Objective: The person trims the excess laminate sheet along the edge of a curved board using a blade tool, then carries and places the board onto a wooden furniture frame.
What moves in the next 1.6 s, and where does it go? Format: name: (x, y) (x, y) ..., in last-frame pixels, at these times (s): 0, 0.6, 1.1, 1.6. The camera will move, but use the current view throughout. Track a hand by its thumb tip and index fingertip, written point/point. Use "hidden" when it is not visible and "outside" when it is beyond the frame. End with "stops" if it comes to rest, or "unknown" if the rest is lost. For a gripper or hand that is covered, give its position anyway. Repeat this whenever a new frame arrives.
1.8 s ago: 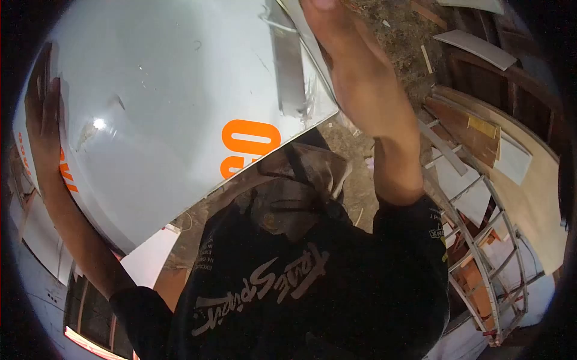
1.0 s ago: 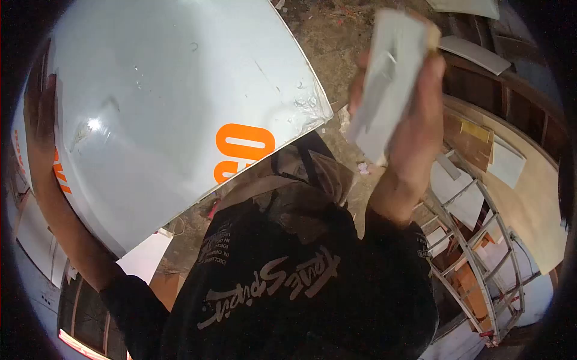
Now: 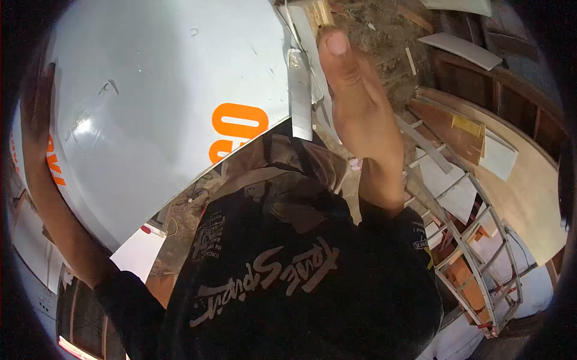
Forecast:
wooden block trimmer with metal blade: (311, 56) (352, 114) (332, 129) (314, 117)
right hand: (334, 35)/(302, 52) (408, 112)/(360, 78) (377, 175)/(360, 108) (339, 130)/(334, 74)

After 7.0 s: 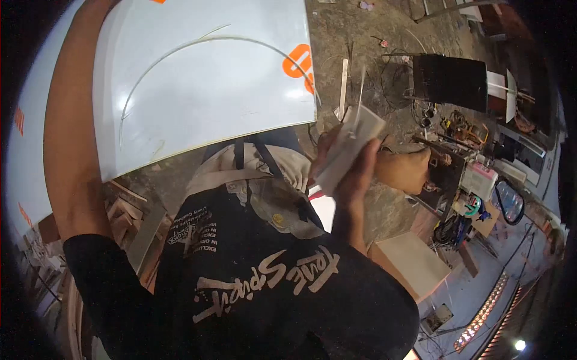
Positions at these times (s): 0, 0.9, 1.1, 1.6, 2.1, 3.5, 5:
wooden block trimmer with metal blade: hidden (356, 134) (367, 128) (340, 159) (354, 126) (358, 127) (319, 129)

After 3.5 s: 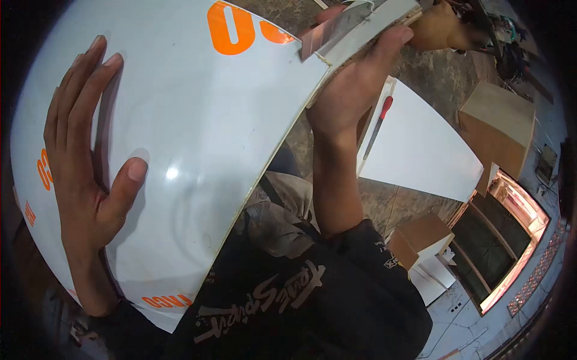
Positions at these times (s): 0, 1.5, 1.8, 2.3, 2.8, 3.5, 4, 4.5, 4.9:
wooden block trimmer with metal blade: (365, 34) (321, 94) (316, 108) (270, 186) (227, 245) (247, 214) (220, 262) (205, 276) (233, 214)
right hand: (368, 48)/(373, 12) (367, 86)/(303, 49) (347, 101)/(301, 58) (305, 189)/(243, 131) (239, 256)/(211, 223) (251, 233)/(277, 162) (221, 280)/(242, 222) (206, 301)/(224, 254) (237, 232)/(257, 197)

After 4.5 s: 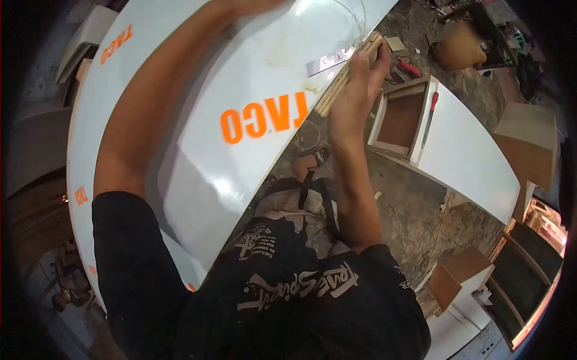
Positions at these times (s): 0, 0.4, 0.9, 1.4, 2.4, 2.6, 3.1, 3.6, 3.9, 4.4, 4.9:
wooden block trimmer with metal blade: (345, 70) (363, 58) (359, 54) (296, 137) (313, 119) (363, 59) (345, 81) (310, 132) (272, 183) (240, 230) (229, 248)
left hand: outside (163, 227)/(136, 176) (164, 248)/(133, 206) (160, 240)/(132, 204) (156, 240)/(135, 203) (151, 228)/(134, 193) (151, 224)/(129, 190) (151, 221)/(130, 186) (150, 221)/(131, 194) (150, 217)/(129, 195) (158, 262)/(141, 244)
right hand: (362, 50)/(375, 35) (372, 54)/(382, 41) (364, 44)/(382, 31) (298, 138)/(335, 102) (321, 112)/(348, 84) (369, 45)/(377, 29) (347, 69)/(373, 43) (313, 120)/(336, 85) (269, 182)/(304, 139) (229, 241)/(260, 201) (217, 261)/(240, 230)

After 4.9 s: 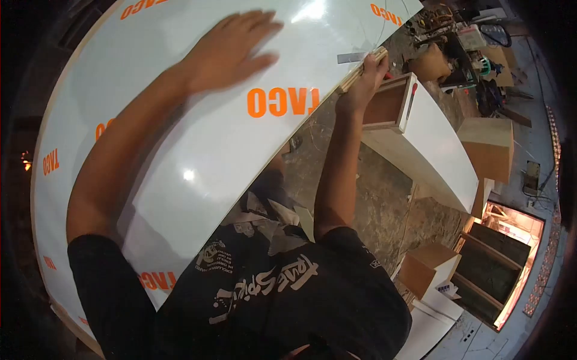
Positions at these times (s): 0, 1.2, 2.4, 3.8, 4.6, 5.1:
wooden block trimmer with metal blade: (362, 66) (344, 86) (316, 115) (238, 204) (174, 287) (177, 287)
left hand: (266, 62)/(274, 26) (149, 195)/(150, 137) (71, 251)/(47, 222) (66, 237)/(50, 218) (65, 234)/(50, 216) (89, 307)/(71, 283)
right hand: (373, 56)/(381, 49) (353, 78)/(366, 67) (328, 107)/(344, 89) (232, 214)/(273, 174) (169, 293)/(191, 270) (167, 296)/(185, 274)

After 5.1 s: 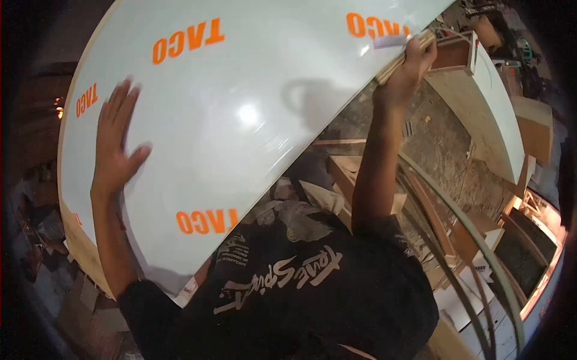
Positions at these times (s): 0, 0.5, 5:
wooden block trimmer with metal blade: (403, 54) (309, 150) hidden
left hand: (149, 136)/(135, 85) (134, 167)/(115, 133) unknown
right hand: (415, 40)/(425, 32) (311, 147)/(345, 119) unknown

